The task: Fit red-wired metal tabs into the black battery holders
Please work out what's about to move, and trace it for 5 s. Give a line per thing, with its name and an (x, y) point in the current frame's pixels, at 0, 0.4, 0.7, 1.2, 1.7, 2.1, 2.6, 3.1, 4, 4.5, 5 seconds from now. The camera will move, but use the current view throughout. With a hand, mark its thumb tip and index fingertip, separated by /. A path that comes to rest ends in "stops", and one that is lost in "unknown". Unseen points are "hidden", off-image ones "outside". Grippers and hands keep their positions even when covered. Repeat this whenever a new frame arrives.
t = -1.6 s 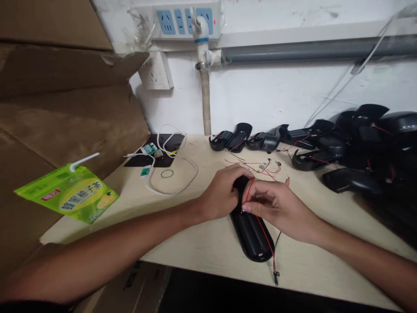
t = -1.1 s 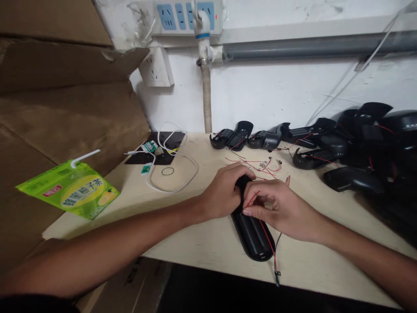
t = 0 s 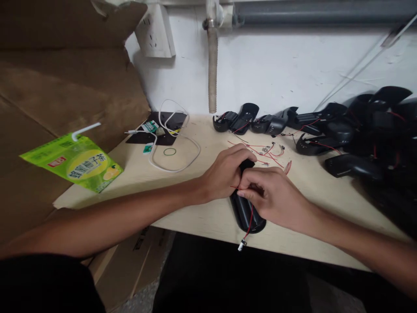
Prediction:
black battery holder: (248, 202) (246, 194) (247, 189) (250, 188) (250, 187) (250, 182) (255, 174) (264, 257) hidden hidden hidden
black battery holder: (318, 145) (318, 145) (318, 145) (318, 145) (318, 145) (318, 145) (318, 145) (318, 145) (308, 139) (239, 149) (245, 169)
red-wired metal tab: (239, 189) (246, 176) (248, 173) (249, 171) (243, 174) (251, 169) (252, 159) hidden hidden hidden hidden
left hand: (244, 168)/(255, 168) (228, 166)/(255, 159) (233, 159)/(254, 150) (237, 137)/(252, 149) (242, 140)/(254, 148) (243, 139)/(254, 147) (234, 128)/(246, 135) (234, 127)/(243, 134) (241, 141)/(244, 149) (235, 158)/(241, 153) (235, 143)/(237, 150)
right hand: (242, 190)/(249, 199) (235, 184)/(251, 174) (235, 182)/(247, 171) (235, 181)/(240, 163) (242, 173)/(241, 167) (235, 185)/(234, 159) (243, 175)/(246, 153) (298, 292)/(240, 247) (300, 143)/(300, 150) (274, 155)/(256, 150) (267, 161)/(262, 162)

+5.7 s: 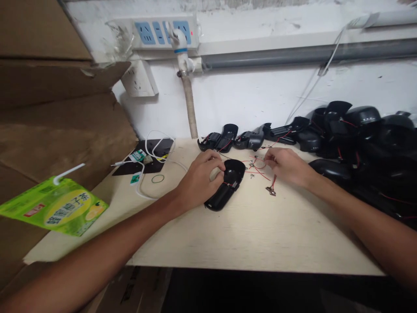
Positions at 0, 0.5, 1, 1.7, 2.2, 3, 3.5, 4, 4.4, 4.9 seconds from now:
black battery holder: (225, 185) (227, 192) (229, 192) (235, 208) (232, 208) (235, 213) (242, 212) (246, 213) (246, 216) (248, 216)
red-wired metal tab: hidden (257, 173) (262, 178) (249, 184) (240, 202) (240, 201) (240, 204) (241, 206) stops
left hand: (219, 171)/(225, 173) (220, 173)/(226, 173) (217, 170)/(224, 171) (232, 196)/(236, 186) (234, 197)/(235, 190) (223, 201)/(238, 193) (226, 203)/(234, 194) (230, 201)/(236, 190) (230, 202)/(238, 196) (232, 201)/(240, 195)
right hand: (268, 162)/(266, 165) (267, 178)/(264, 183) (267, 181)/(270, 183) (250, 181)/(252, 184) (245, 198)/(244, 202) (244, 195)/(244, 200) (243, 199)/(244, 204) (243, 207)/(243, 212) (245, 208)/(246, 209) (238, 204)/(248, 205)

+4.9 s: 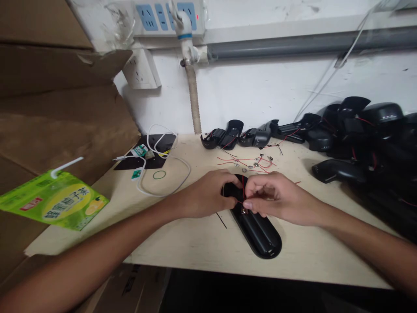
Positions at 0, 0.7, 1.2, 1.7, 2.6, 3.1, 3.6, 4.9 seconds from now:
black battery holder: (254, 219) (256, 222) (260, 224) (255, 222) (255, 229) (258, 233) (261, 231) (259, 203)
red-wired metal tab: (244, 210) (244, 212) (246, 215) (243, 215) (245, 218) (247, 219) (249, 221) (249, 184)
left hand: (236, 200)/(245, 195) (236, 201)/(240, 199) (234, 204)/(233, 203) (235, 203)/(231, 205) (238, 198)/(245, 202) (240, 200)/(247, 204) (242, 202)/(242, 205) (238, 178)/(244, 180)
right hand: (244, 205)/(253, 206) (242, 203)/(245, 206) (244, 207)/(249, 211) (245, 213)/(245, 217) (254, 216)/(250, 226) (256, 219)/(260, 239) (251, 220)/(252, 226) (244, 204)/(248, 172)

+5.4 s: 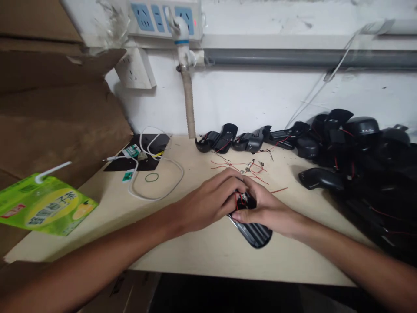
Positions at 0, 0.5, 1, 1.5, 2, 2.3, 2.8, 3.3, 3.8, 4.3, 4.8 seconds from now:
black battery holder: (250, 219) (244, 215) (236, 198) (240, 210) (242, 213) (240, 203) (242, 202) (243, 202) (244, 203) (261, 238) (265, 289)
red-wired metal tab: (243, 198) (239, 195) (230, 188) (235, 198) (236, 198) (234, 190) (241, 186) (240, 185) (243, 187) (249, 226) hidden
red-wired metal tab: hidden hidden hidden (245, 169) (241, 176) (245, 181) hidden hidden hidden (246, 184) (246, 184)
left hand: (237, 193)/(245, 196) (228, 195)/(241, 190) (223, 181)/(229, 174) (225, 189)/(233, 184) (225, 192)/(234, 185) (224, 187)/(233, 180) (229, 188)/(239, 183) (228, 188)/(237, 182) (231, 191)/(239, 184) (224, 180)/(229, 168) (224, 185)/(229, 190)
right hand: (232, 217)/(230, 187) (229, 217)/(232, 190) (255, 167)/(253, 168) (249, 168)/(251, 170) (242, 180)/(243, 182) (248, 175)/(246, 174) (233, 205)/(232, 193) (238, 199)/(233, 193) (238, 193)/(237, 194) (258, 236)/(241, 222) outside/(246, 296)

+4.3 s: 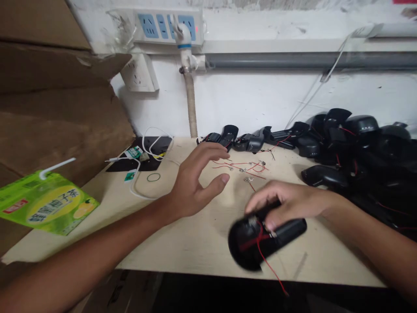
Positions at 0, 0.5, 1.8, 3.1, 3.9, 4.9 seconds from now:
black battery holder: (266, 235) (273, 287) hidden hidden hidden hidden
black battery holder: (324, 177) (324, 177) (278, 149) (242, 208) stops
red-wired metal tab: (249, 180) (249, 180) (249, 180) (249, 180) (255, 182) (239, 188)
left hand: (227, 174)/(232, 162) (227, 181)/(232, 186) (226, 182)/(237, 179) (226, 185)/(235, 183) (225, 186)/(233, 189) (233, 189)/(234, 193)
right hand: (263, 233)/(245, 219) outside/(252, 296) (275, 163)/(279, 131) (259, 176)/(256, 181) (264, 179)/(262, 182) (249, 188)/(249, 184)

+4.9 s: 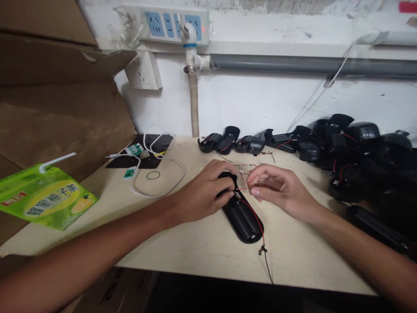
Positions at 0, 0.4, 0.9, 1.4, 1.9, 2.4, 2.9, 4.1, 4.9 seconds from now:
black battery holder: (241, 211) (242, 213) (243, 212) (245, 217) (250, 222) (251, 225) (251, 226) (249, 225) (247, 229)
red-wired metal tab: (240, 190) (237, 196) (237, 195) (233, 206) (232, 210) (230, 215) (228, 218) (225, 218) (221, 230)
left hand: (232, 190)/(233, 194) (236, 193)/(236, 200) (234, 193)/(234, 201) (236, 205)/(239, 202) (228, 216)/(230, 214) (233, 229)/(230, 218) (237, 233)/(230, 220) (240, 229)/(223, 223) (239, 233)/(225, 225)
right hand: (249, 190)/(249, 185) (241, 197)/(241, 195) (246, 189)/(246, 194) (243, 198)/(243, 202) (244, 204)/(241, 207) (246, 208)/(242, 214) (244, 214)/(240, 220) (247, 215)/(241, 220) (244, 220)/(238, 225)

